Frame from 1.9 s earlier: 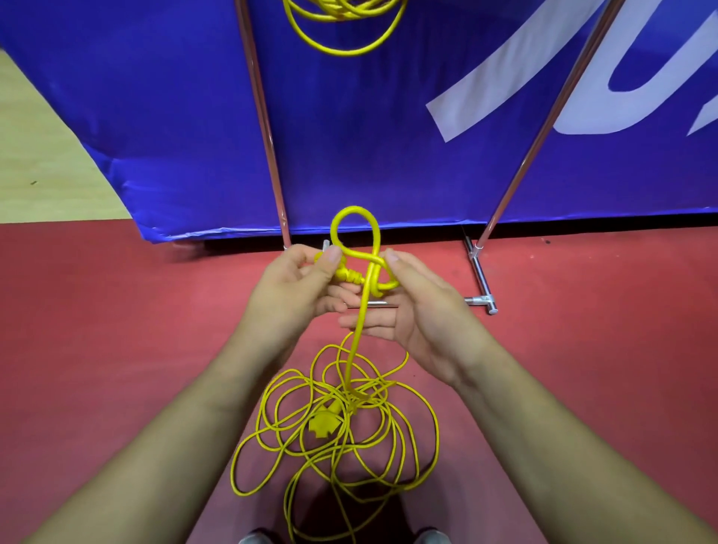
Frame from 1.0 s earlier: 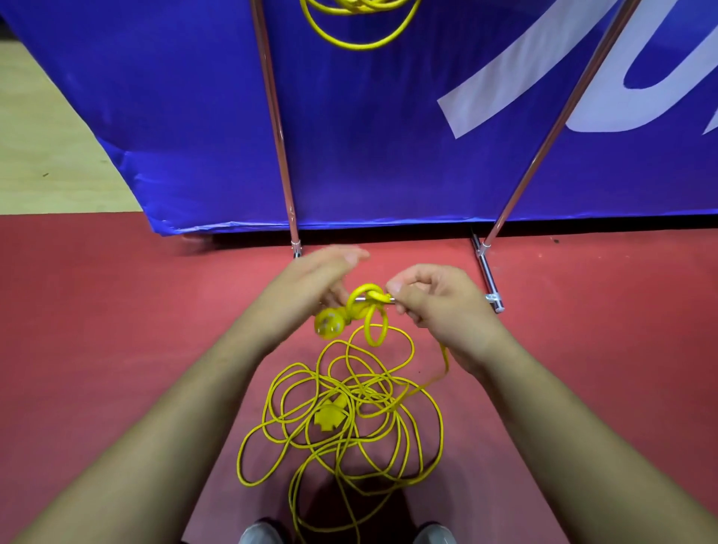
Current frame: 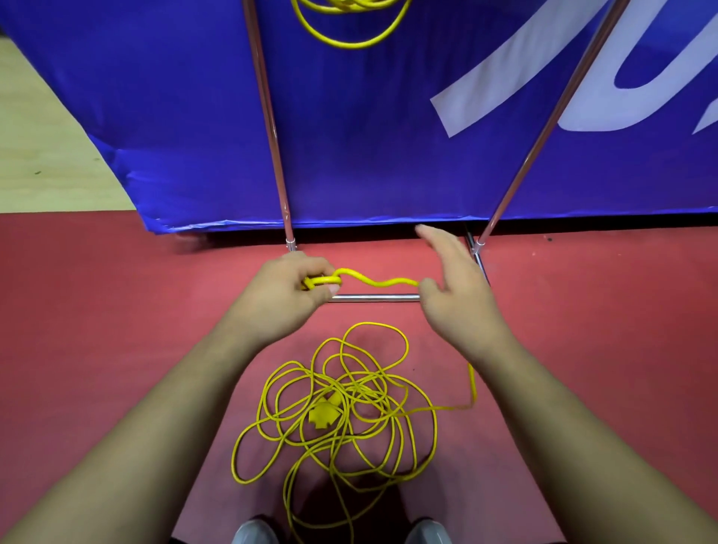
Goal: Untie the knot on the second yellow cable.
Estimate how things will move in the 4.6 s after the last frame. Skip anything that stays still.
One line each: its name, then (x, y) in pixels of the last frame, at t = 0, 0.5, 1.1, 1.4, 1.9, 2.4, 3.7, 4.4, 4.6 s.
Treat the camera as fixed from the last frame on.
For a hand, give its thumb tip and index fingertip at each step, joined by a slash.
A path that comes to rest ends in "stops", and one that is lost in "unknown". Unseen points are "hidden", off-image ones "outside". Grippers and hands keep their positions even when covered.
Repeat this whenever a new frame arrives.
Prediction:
left hand: (337, 287)/(338, 287) (326, 247)/(328, 261) (324, 234)/(329, 256) (357, 269)/(348, 242) (359, 263)/(356, 280) (340, 252)/(344, 268) (347, 264)/(355, 244) (348, 254)/(358, 261) (351, 251)/(360, 258)
right hand: (426, 277)/(414, 233) (403, 270)/(393, 277) (374, 269)/(373, 278) (383, 269)/(381, 276) (375, 271)/(375, 250) (358, 282)/(368, 286) (371, 264)/(357, 253) (383, 252)/(363, 264) (390, 252)/(371, 267)

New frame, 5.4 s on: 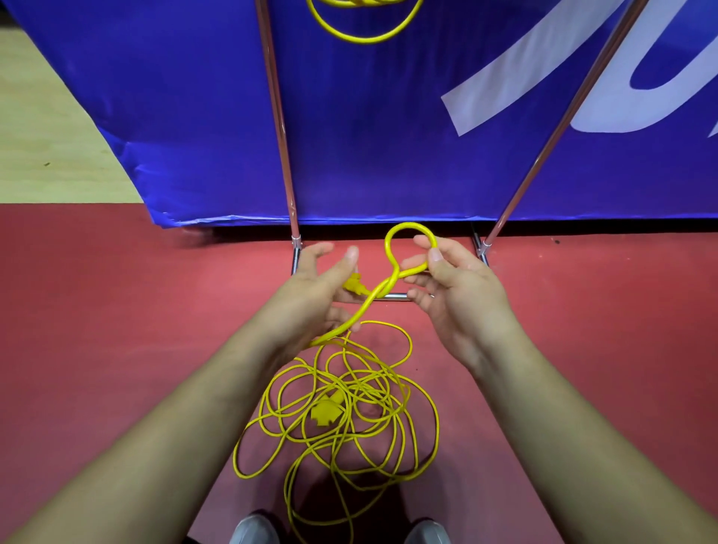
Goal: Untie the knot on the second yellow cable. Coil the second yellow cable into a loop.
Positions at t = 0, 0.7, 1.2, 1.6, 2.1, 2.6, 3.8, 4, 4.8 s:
yellow power cable: (351, 382) (353, 383) (352, 386) (353, 392) (354, 408) (365, 413) (356, 411) (357, 421) (361, 414)
left hand: (363, 255)/(345, 250) (386, 297)/(372, 284) (362, 279)/(358, 289) (350, 289)/(331, 307) (343, 293)/(330, 301) (308, 265)/(303, 290) (343, 329)/(352, 344) (345, 316)/(350, 329) (332, 310)/(347, 337)
right hand: (427, 250)/(413, 241) (419, 253)/(410, 252) (376, 318)/(378, 269) (402, 285)/(410, 285) (409, 319)/(414, 334) (440, 306)/(455, 331) (462, 332)/(440, 310) (388, 340)/(376, 343) (437, 308)/(441, 321)

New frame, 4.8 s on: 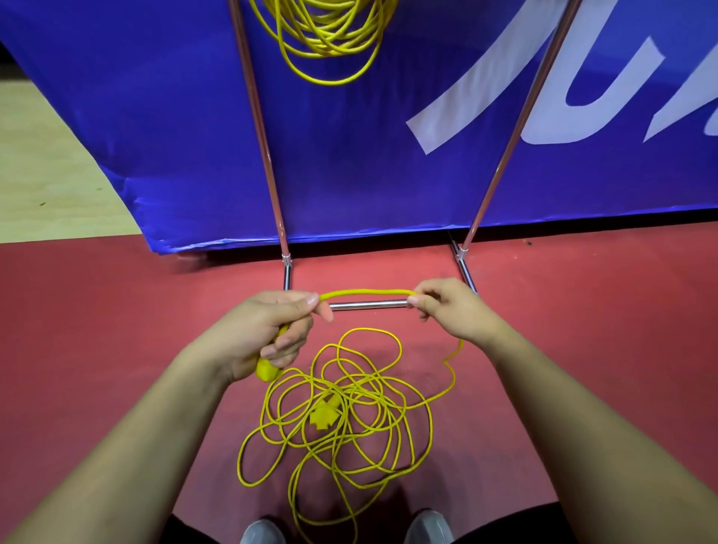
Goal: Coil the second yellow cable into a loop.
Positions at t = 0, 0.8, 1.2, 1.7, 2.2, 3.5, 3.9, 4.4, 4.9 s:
left hand: (317, 299)/(331, 320) (296, 270)/(309, 284) (296, 280)/(305, 298) (313, 323)/(315, 342) (309, 284)/(314, 307) (324, 291)/(324, 326) (328, 308)/(339, 336) (320, 312)/(334, 337) (313, 301)/(317, 323)
right hand: (410, 299)/(414, 310) (378, 345)/(371, 341) (373, 325)/(364, 326) (388, 297)/(397, 304) (377, 308)/(360, 309) (361, 313)/(365, 313) (340, 318)/(352, 323) (374, 298)/(372, 303) (372, 325)/(377, 326)

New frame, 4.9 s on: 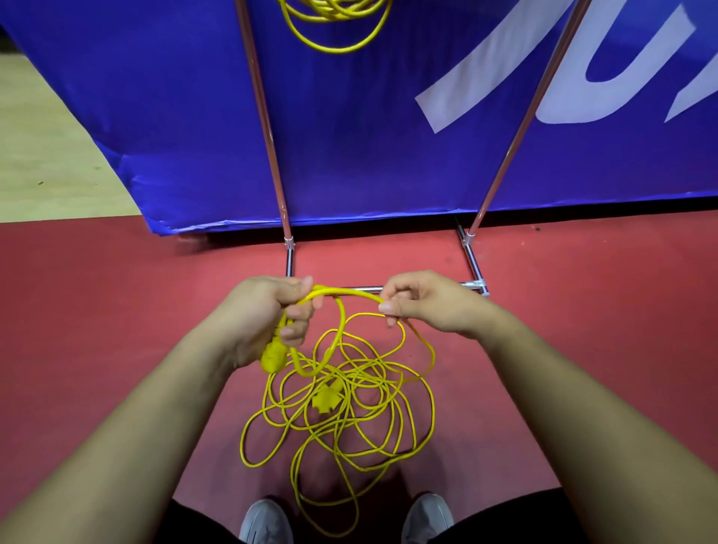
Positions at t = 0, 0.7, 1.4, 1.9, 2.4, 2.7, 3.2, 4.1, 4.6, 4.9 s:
yellow power cable: (349, 374) (348, 375) (347, 374) (350, 374) (349, 372) (344, 371) (333, 370) stops
left hand: (317, 284)/(321, 307) (313, 283)/(312, 304) (318, 310)/(330, 335) (312, 307)/(328, 332) (316, 269)/(309, 293) (283, 245)/(274, 268) (263, 242)/(257, 265) (310, 291)/(326, 323) (310, 270)/(306, 297) (286, 256)/(291, 276)
right hand: (379, 310)/(383, 311) (365, 323)/(386, 320) (331, 302)/(340, 306) (373, 299)/(375, 301) (374, 288)/(386, 292) (392, 303)/(398, 304) (404, 291)/(399, 297) (343, 271)/(349, 276) (350, 287)/(360, 298) (369, 296)/(377, 301)

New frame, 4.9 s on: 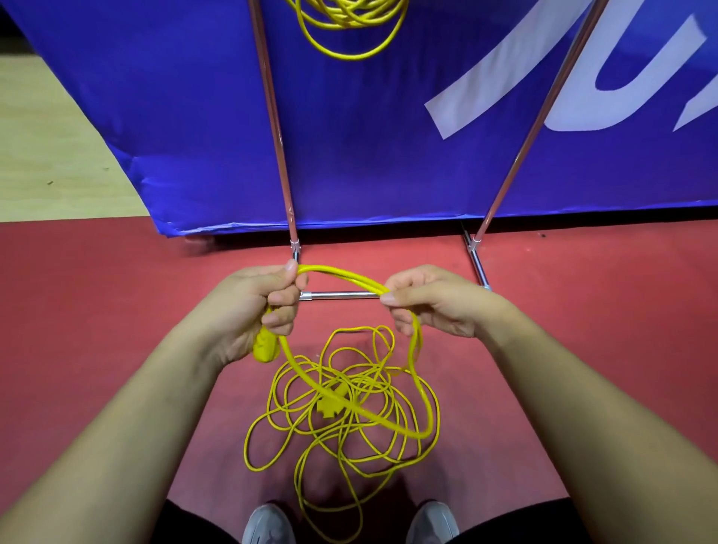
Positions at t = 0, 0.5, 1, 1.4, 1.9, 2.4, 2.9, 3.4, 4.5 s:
left hand: (299, 261)/(304, 281) (298, 261)/(299, 288) (294, 263)/(280, 290) (278, 239)/(274, 266) (257, 226)/(270, 251) (333, 283)/(330, 304) (334, 301)/(340, 323) (310, 302)/(315, 324) (320, 292)/(330, 315)
right hand: (381, 302)/(389, 307) (406, 301)/(415, 310) (417, 275)/(419, 284) (409, 267)/(417, 279) (409, 292)/(414, 295) (361, 286)/(364, 291) (356, 313)/(363, 316) (390, 288)/(387, 290) (343, 299)/(359, 306)

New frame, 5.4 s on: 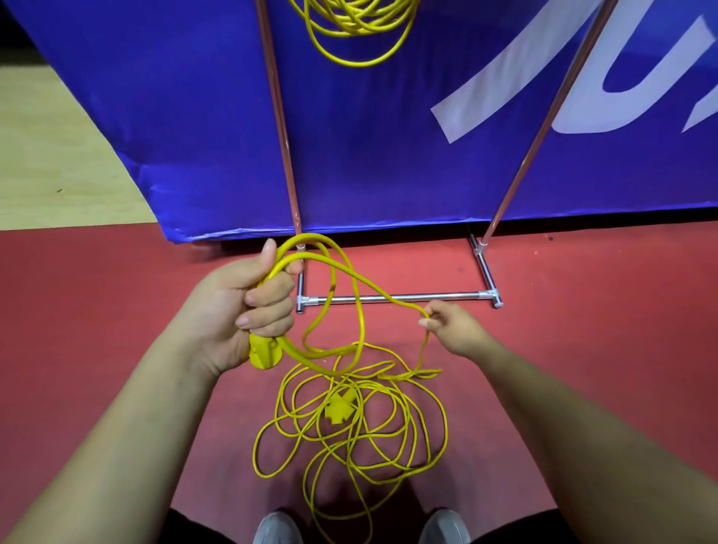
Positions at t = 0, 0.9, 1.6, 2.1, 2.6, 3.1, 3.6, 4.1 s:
yellow power cable: (343, 375) (344, 382) (351, 391) (342, 387) (357, 389) (357, 389) (351, 391) (338, 386)
left hand: (279, 245)/(300, 273) (324, 273)/(323, 294) (326, 290)/(323, 308) (333, 315)/(338, 332) (324, 298)/(327, 317) (340, 313)/(356, 338) (312, 271)/(312, 299) (308, 282)/(298, 303)
right hand: (421, 323)/(427, 325) (398, 326)/(402, 328) (357, 317)/(384, 324) (381, 290)/(383, 304) (390, 338)/(396, 343) (354, 309)/(357, 316) (408, 312)/(413, 315) (428, 216)/(418, 223)

